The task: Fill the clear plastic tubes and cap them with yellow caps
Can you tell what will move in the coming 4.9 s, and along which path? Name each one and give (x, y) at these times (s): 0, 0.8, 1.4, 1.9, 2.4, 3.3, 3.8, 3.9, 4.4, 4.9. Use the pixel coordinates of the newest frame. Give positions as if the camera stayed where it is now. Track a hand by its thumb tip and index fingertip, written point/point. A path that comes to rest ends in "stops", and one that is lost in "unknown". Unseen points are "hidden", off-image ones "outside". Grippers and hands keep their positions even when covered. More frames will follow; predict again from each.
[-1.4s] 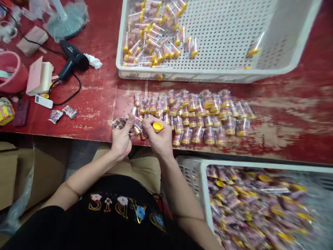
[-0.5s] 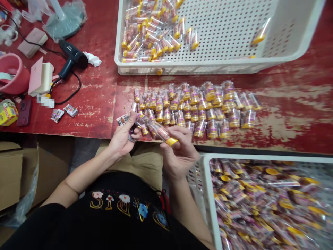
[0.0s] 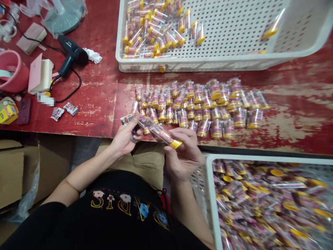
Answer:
bunch of printed label sleeves: (128, 120) (130, 121) (128, 119) (139, 117) (134, 117) (128, 118) (131, 122) (128, 122) (121, 120) (129, 123)
clear tube with yellow cap: (166, 137) (155, 135) (166, 137) (157, 126) (168, 128) (175, 136) (150, 134) (148, 132) (162, 135) (151, 135)
left hand: (145, 111)/(139, 121) (151, 118)/(144, 124) (144, 109)/(148, 115) (163, 120)/(152, 120) unknown
right hand: (163, 146)/(170, 134) (160, 147)/(161, 135) (169, 144)/(172, 137) (169, 127)/(154, 123) (182, 130)/(168, 125) (179, 140)/(177, 133) (155, 136)/(153, 131) (152, 132)/(150, 127) (166, 137)/(164, 131) (156, 146)/(162, 132)

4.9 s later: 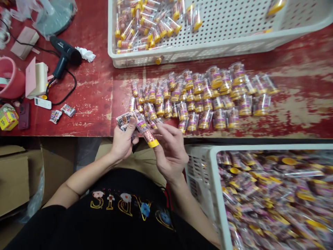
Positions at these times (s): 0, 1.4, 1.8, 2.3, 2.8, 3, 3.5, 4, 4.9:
bunch of printed label sleeves: (124, 121) (129, 120) (116, 111) (115, 108) (108, 114) (108, 115) (118, 116) (125, 121) (109, 125)
clear tube with yellow cap: hidden hidden hidden (150, 101) (152, 115) (158, 126) (152, 131) (144, 125) (134, 106)
left hand: (136, 116)/(136, 123) (139, 118)/(138, 112) (131, 105)/(129, 106) (131, 100)/(129, 105) (127, 104)/(123, 112) (125, 103)/(122, 112) (136, 109)/(133, 117) (149, 126)/(143, 121) (115, 115)/(117, 117)
right hand: (154, 143)/(158, 128) (181, 93)/(178, 91) (165, 24)/(165, 28) (138, 98)/(145, 99) (147, 114)/(145, 112) (154, 128)/(156, 118) (148, 137)/(151, 126) (153, 135)/(154, 122) (132, 105)/(129, 106)

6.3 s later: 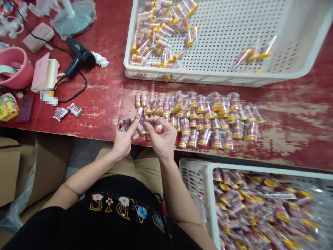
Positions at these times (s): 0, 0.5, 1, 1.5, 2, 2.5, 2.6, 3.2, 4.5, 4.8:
bunch of printed label sleeves: (126, 124) (121, 121) (128, 121) (134, 128) (120, 126) (110, 117) (111, 113) (118, 120) (127, 124) (125, 122)
clear tube with yellow cap: (155, 126) (159, 136) (155, 133) (153, 128) (145, 119) hidden hidden hidden hidden hidden
clear tube with yellow cap: hidden hidden hidden hidden hidden hidden (141, 49) (151, 119) (168, 132) (156, 138)
left hand: (141, 118)/(133, 122) (139, 113)/(132, 123) (153, 122)/(140, 125) (158, 136)/(145, 139) (132, 121)/(131, 122) (116, 112)/(118, 115) (118, 108)/(118, 111) (132, 111)/(128, 116) (141, 113)/(138, 123) (141, 113)/(136, 122)
right hand: (144, 121)/(146, 123) (156, 136)/(160, 127) (161, 145)/(161, 128) (158, 138)/(164, 132) (151, 122)/(150, 119) (147, 60)/(146, 59) (138, 49)/(141, 54) (135, 119)/(138, 120) (167, 136)/(179, 126) (165, 145)/(165, 139)

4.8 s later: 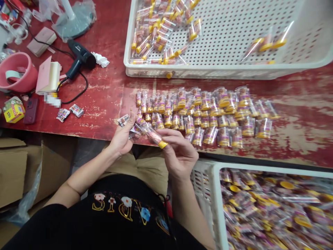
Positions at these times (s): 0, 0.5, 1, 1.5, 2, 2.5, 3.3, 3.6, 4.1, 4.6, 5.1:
bunch of printed label sleeves: (124, 122) (126, 122) (126, 122) (127, 122) (128, 121) (131, 123) (140, 120) (140, 128) (131, 128) (114, 122) (113, 112)
clear tube with yellow cap: (156, 138) (160, 136) (158, 138) (169, 140) (168, 144) (166, 141) (153, 124) (157, 129) (146, 128) (134, 108) (132, 107)
left hand: (139, 112)/(135, 121) (140, 112)/(137, 121) (142, 113)/(138, 123) (143, 113)/(139, 122) (145, 114)/(140, 121) (149, 118)/(146, 123) (163, 122)/(153, 117) (158, 128)/(152, 116) (149, 128)/(144, 117) (122, 117)/(120, 115) (122, 109)/(119, 107)
right hand: (165, 144)/(165, 138) (168, 144)/(169, 140) (167, 146)/(168, 142) (174, 146)/(178, 142) (176, 150)/(177, 146) (175, 148)/(176, 144) (171, 131)/(162, 122) (165, 135)/(166, 128) (154, 135)/(153, 130) (135, 111)/(130, 109) (168, 26)/(168, 45)

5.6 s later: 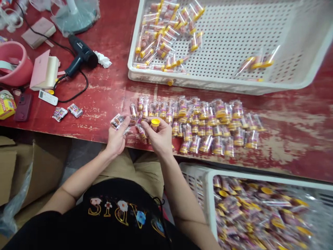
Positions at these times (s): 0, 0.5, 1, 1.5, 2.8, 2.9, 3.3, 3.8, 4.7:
bunch of printed label sleeves: (118, 122) (123, 129) (126, 131) (123, 129) (127, 130) (126, 131) (133, 132) (129, 131) (116, 117)
clear tube with yellow cap: (154, 124) (178, 138) (177, 141) (174, 145) (158, 140) (153, 139) (150, 139) (142, 132) (144, 107)
left hand: (133, 117)/(128, 116) (141, 124)/(132, 129) (147, 130)/(138, 131) (141, 127)/(136, 128) (139, 123)/(141, 127) (141, 125)/(143, 125) (152, 135)/(147, 128) (145, 133)/(140, 128) (119, 109)/(123, 108)
right hand: (140, 123)/(142, 124) (185, 138)/(171, 127) (190, 144)/(184, 135) (185, 143)/(179, 136) (162, 149)/(170, 138) (158, 150)/(167, 139) (155, 149)/(158, 139) (149, 141)/(149, 136) (147, 105)/(143, 100)

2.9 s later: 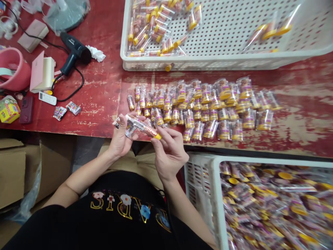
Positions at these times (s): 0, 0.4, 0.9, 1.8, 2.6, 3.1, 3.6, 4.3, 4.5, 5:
bunch of printed label sleeves: (119, 123) (125, 123) (122, 123) (112, 111) (111, 110) (114, 117) (117, 117) (127, 121) (127, 121) (124, 120)
clear tube with yellow cap: (147, 128) (143, 128) (135, 122) (139, 98) hidden hidden hidden hidden hidden hidden
clear tube with yellow cap: hidden hidden hidden hidden (139, 108) (145, 115) (149, 127) (146, 121) (145, 120) (140, 117)
left hand: (131, 115)/(136, 116) (143, 124)/(140, 118) (137, 123)/(134, 119) (115, 103)/(118, 102) (123, 102)/(121, 104) (130, 104)/(124, 112) (132, 105)/(127, 113) (148, 122)/(141, 119) (148, 124)/(140, 119) (143, 120)/(135, 119)
right hand: (153, 139)/(160, 127) (149, 138)/(151, 127) (143, 131)/(143, 125) (141, 95)/(138, 90) (126, 111)/(133, 113) (134, 111)/(136, 112) (146, 132)/(151, 124) (152, 131)/(151, 120) (150, 129)/(151, 121) (146, 125)/(145, 118)

